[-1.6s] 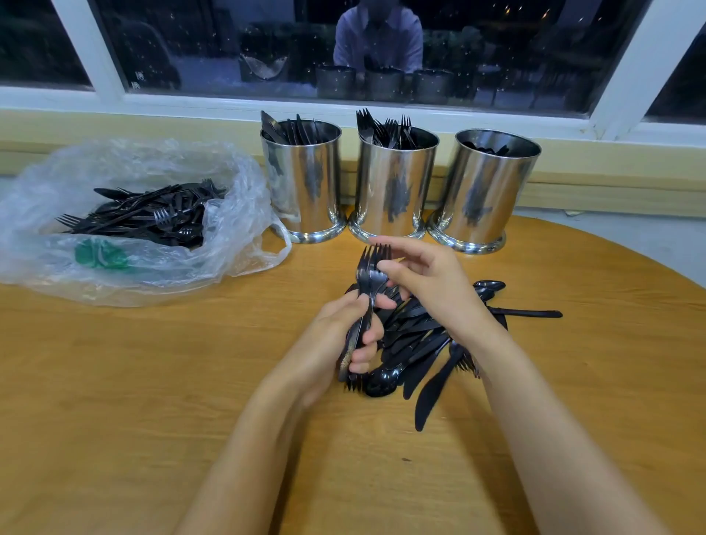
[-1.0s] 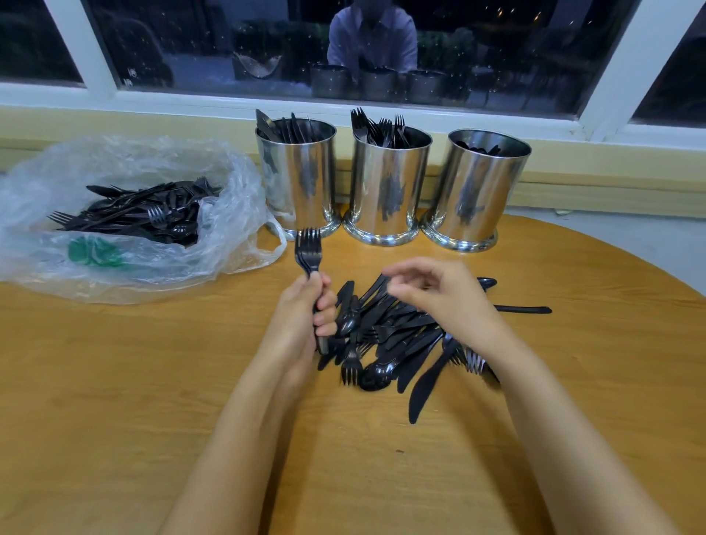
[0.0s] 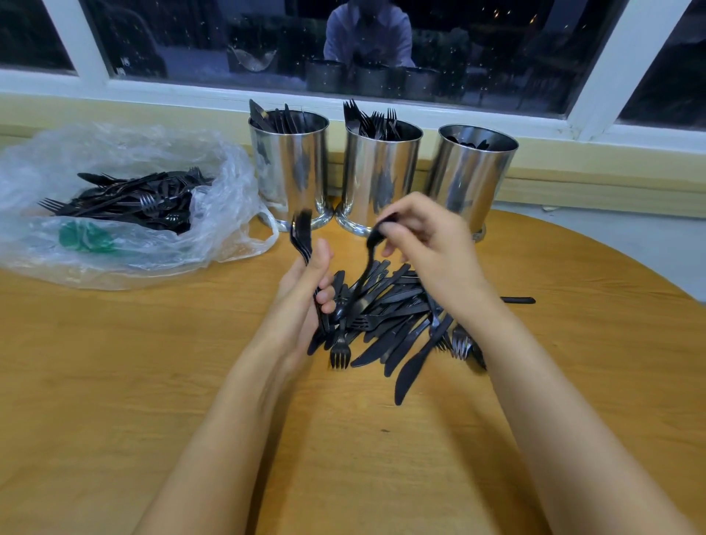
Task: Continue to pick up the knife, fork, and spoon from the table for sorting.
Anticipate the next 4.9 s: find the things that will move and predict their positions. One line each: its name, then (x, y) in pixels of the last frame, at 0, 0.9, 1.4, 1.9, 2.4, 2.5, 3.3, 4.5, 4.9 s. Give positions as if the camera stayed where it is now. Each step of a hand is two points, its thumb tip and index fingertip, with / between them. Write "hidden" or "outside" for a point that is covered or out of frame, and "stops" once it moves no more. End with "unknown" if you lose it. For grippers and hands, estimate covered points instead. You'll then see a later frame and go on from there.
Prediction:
bunch of black plastic cutlery: (312, 274) (304, 276) (305, 275) (338, 285) (273, 268) (271, 270) (274, 272) (329, 285) (274, 261)
black plastic spoon: (363, 276) (291, 290) (292, 289) (319, 293) (259, 277) (257, 278) (265, 284) (312, 296) (259, 271)
black plastic fork: hidden (370, 314) (364, 281) (344, 274) (278, 260) (274, 261) (278, 265) hidden hidden
black plastic fork: (345, 325) (345, 325) (345, 325) (345, 325) (345, 325) (345, 325) (336, 336) (332, 274) hidden
left hand: (329, 240)/(341, 251) (310, 259)/(328, 254) (312, 258)/(330, 255) (350, 270)/(363, 287) (275, 245)/(292, 248) (273, 245)/(290, 247) (275, 249)/(294, 251) (350, 264)/(367, 281) (285, 239)/(297, 250)
right hand: (383, 225)/(378, 225) (367, 319)/(358, 308) (384, 268)/(374, 261) (349, 241)/(356, 235) (351, 332)/(335, 319) (351, 343)/(325, 331) (326, 357)/(307, 333) (330, 238)/(319, 234) (332, 233)/(325, 212)

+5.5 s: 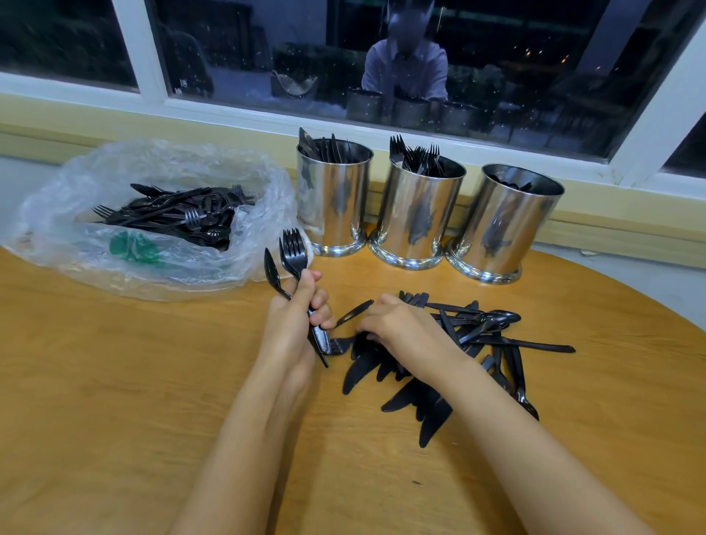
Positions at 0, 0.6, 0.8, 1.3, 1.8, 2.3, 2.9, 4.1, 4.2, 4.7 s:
bunch of black plastic cutlery: (306, 295) (331, 306) (349, 307) (302, 293) (287, 289) (360, 335) (358, 347) (368, 377) (361, 380) (368, 377)
black plastic spoon: (295, 307) (319, 312) (337, 317) (309, 310) (281, 303) (350, 348) hidden hidden hidden hidden
black plastic fork: (364, 336) (386, 299) (368, 308) (316, 293) hidden hidden hidden hidden hidden hidden
black plastic spoon: (344, 320) (344, 320) (344, 320) (347, 312) (344, 304) (470, 307) (400, 377) hidden hidden hidden
black plastic fork: hidden hidden hidden hidden hidden hidden hidden (476, 352) (470, 352) (480, 265)
left hand: (308, 267)/(323, 277) (337, 278)/(353, 287) (360, 283)/(374, 304) (304, 266)/(322, 283) (286, 263)/(303, 272) (370, 294)/(382, 313) (372, 323)/(386, 330) (388, 352)/(402, 357) (383, 355)/(396, 359) (387, 348)/(402, 352)
right hand: (371, 332)/(352, 331) (390, 312)/(380, 287) (376, 312)/(374, 295) (365, 305)/(353, 293) (360, 308)/(353, 301) (448, 329)/(449, 333) (407, 334)/(387, 317) (455, 335)/(466, 324) (452, 338)/(462, 323) (493, 264)/(497, 258)

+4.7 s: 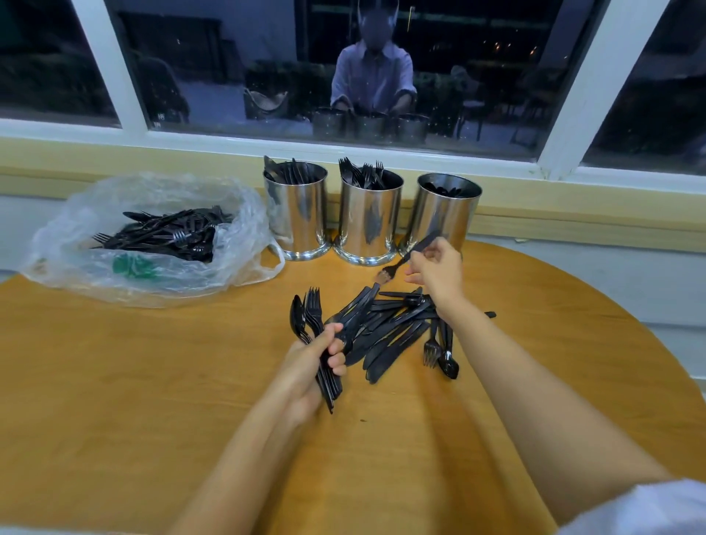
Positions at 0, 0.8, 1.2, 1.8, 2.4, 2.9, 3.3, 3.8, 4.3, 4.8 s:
bunch of black plastic cutlery: (321, 347) (325, 340) (340, 340) (337, 347) (333, 344) (363, 349) (371, 362) (372, 355) (340, 328) (342, 335)
black plastic fork: (407, 258) (352, 336) (355, 333) hidden hidden hidden hidden hidden hidden hidden
black plastic fork: (434, 333) (434, 333) (434, 333) (434, 336) (425, 314) (381, 336) hidden hidden hidden hidden
pair of black plastic spoons: hidden (424, 302) (424, 302) (424, 302) (424, 302) (424, 302) (424, 302) (424, 302) (413, 305) (415, 266)
left hand: (335, 325)/(346, 327) (339, 319)/(348, 325) (353, 316)/(363, 324) (344, 322)/(359, 329) (343, 321)/(354, 333) (379, 328)/(389, 341) (393, 339)/(409, 346) (387, 338)/(397, 347) (351, 313)/(361, 314) (355, 314)/(363, 318)
right hand: (417, 256)/(418, 252) (385, 350)/(385, 351) (365, 349)/(361, 354) (439, 346)/(418, 331) (422, 303)/(427, 305) (380, 305)/(395, 294) (388, 312)/(375, 297) (385, 308)/(379, 296) (428, 304)/(431, 295) (449, 245)/(438, 240)

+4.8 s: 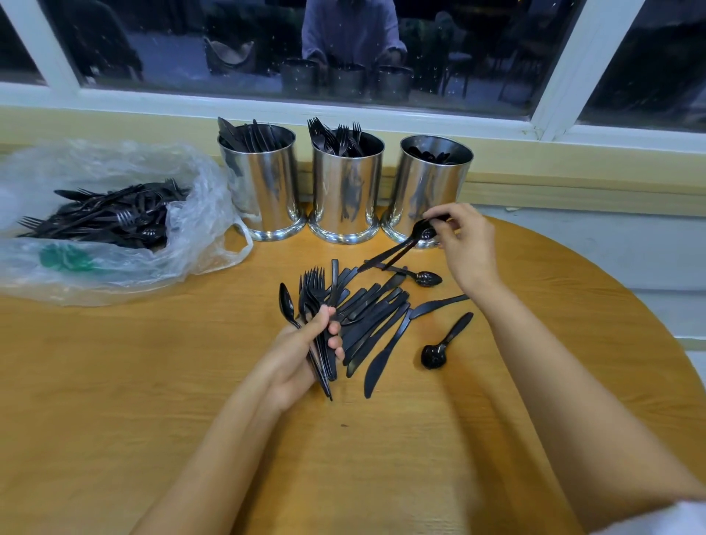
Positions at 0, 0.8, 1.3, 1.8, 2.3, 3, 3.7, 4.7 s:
bunch of black plastic cutlery: (317, 331) (320, 350) (324, 359) (314, 332) (320, 339) (312, 342) (301, 349) (307, 356)
pair of black plastic spoons: (399, 247) (329, 332) (319, 354) hidden hidden hidden hidden hidden
black plastic spoon: (410, 274) (410, 274) (410, 274) (402, 271) (379, 272) (309, 348) hidden hidden
black plastic spoon: (446, 341) (446, 341) (446, 341) (446, 341) (446, 341) (446, 341) (389, 324) (315, 347)
left hand: (331, 307)/(341, 310) (350, 331)/(355, 331) (362, 341)/(358, 353) (336, 312)/(348, 314) (338, 311)/(351, 319) (338, 323)/(345, 327) (327, 330)/(338, 328) (344, 339)/(349, 338)
right hand: (437, 222)/(425, 216) (327, 308)/(312, 283) (316, 313)/(296, 308) (423, 273)/(443, 266) (410, 248)/(399, 246) (395, 296)/(389, 279) (393, 292)/(392, 286) (313, 302)/(308, 274)

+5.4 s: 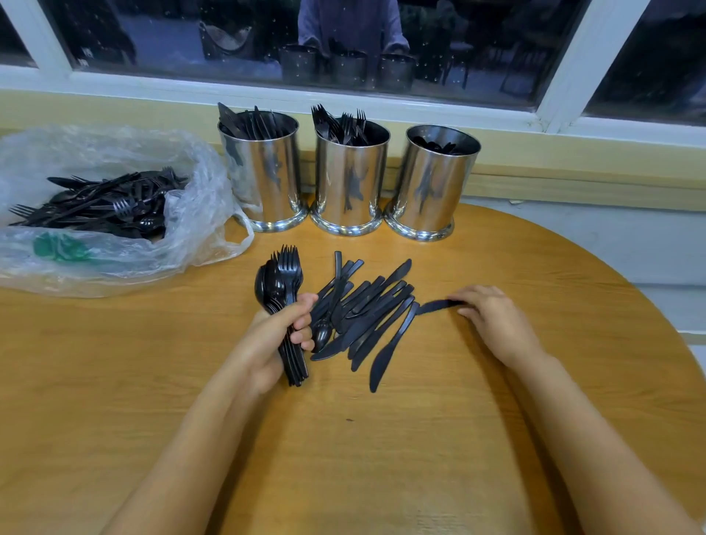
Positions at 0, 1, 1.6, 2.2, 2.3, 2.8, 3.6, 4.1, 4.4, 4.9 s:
bunch of black plastic cutlery: (286, 317) (274, 328) (274, 330) (271, 330) (270, 330) (281, 322) (296, 319) (317, 334) (310, 329) (291, 307)
bunch of black plastic knives: (377, 323) (372, 333) (373, 333) (382, 333) (390, 333) (431, 239) (389, 275) (376, 294) (359, 309) (307, 296)
left hand: (316, 297)/(320, 298) (306, 309)/(312, 305) (304, 309)/(309, 307) (300, 310)/(304, 307) (300, 310)/(303, 306) (311, 303)/(314, 299) (326, 295)/(328, 314) (364, 323)/(348, 337) (350, 313)/(362, 316) (318, 293)/(322, 304)
right hand: (463, 310)/(449, 297) (365, 338)/(351, 311) (359, 339)/(360, 312) (385, 344)/(376, 326) (390, 338)/(377, 325) (419, 214)/(409, 224) (371, 250)/(371, 291) (369, 241)/(374, 268) (343, 262)/(352, 286) (395, 268)/(397, 278)

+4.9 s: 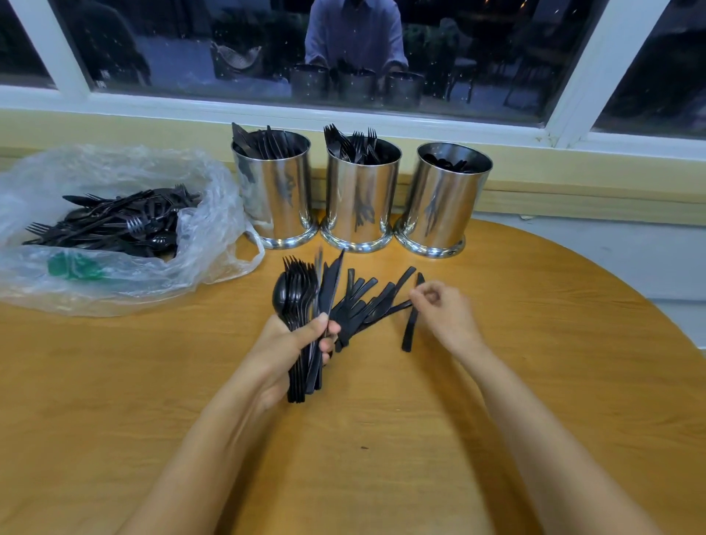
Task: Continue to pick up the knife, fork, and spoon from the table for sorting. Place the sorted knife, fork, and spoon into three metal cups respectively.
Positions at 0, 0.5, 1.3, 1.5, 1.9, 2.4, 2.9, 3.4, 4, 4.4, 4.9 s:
bunch of black plastic cutlery: (304, 329) (296, 304) (288, 300) (248, 298) (241, 302) (235, 303) (261, 307) (283, 299) (286, 291) (250, 266) (224, 218)
bunch of black plastic knives: (322, 320) (310, 299) (302, 296) (264, 294) (258, 297) (252, 298) (273, 298) (299, 299) (326, 279) (330, 213) (279, 125)
black plastic knife: (413, 313) (413, 293) (304, 295) hidden hidden hidden hidden hidden hidden hidden hidden
black plastic spoon: (329, 333) (329, 333) (329, 333) (329, 333) (324, 331) (323, 278) (280, 279) (286, 297) (297, 273) (257, 254) (231, 207)
left hand: (331, 315)/(336, 326) (316, 293)/(321, 285) (306, 287)/(317, 292) (270, 285)/(275, 278) (264, 286)/(269, 277) (256, 283)/(260, 276) (269, 279)/(286, 287) (304, 285)/(318, 294) (317, 264)/(326, 261) (277, 244)/(284, 241) (250, 194)/(259, 197)
right hand: (409, 287)/(410, 297) (421, 310)/(424, 290) (318, 321)/(322, 320) (345, 311)/(342, 306) (336, 302)/(306, 299) (347, 285)/(345, 288) (301, 293)/(299, 292) (309, 233)/(314, 247) (307, 203)/(307, 221) (333, 159)/(330, 182) (264, 84)/(275, 101)

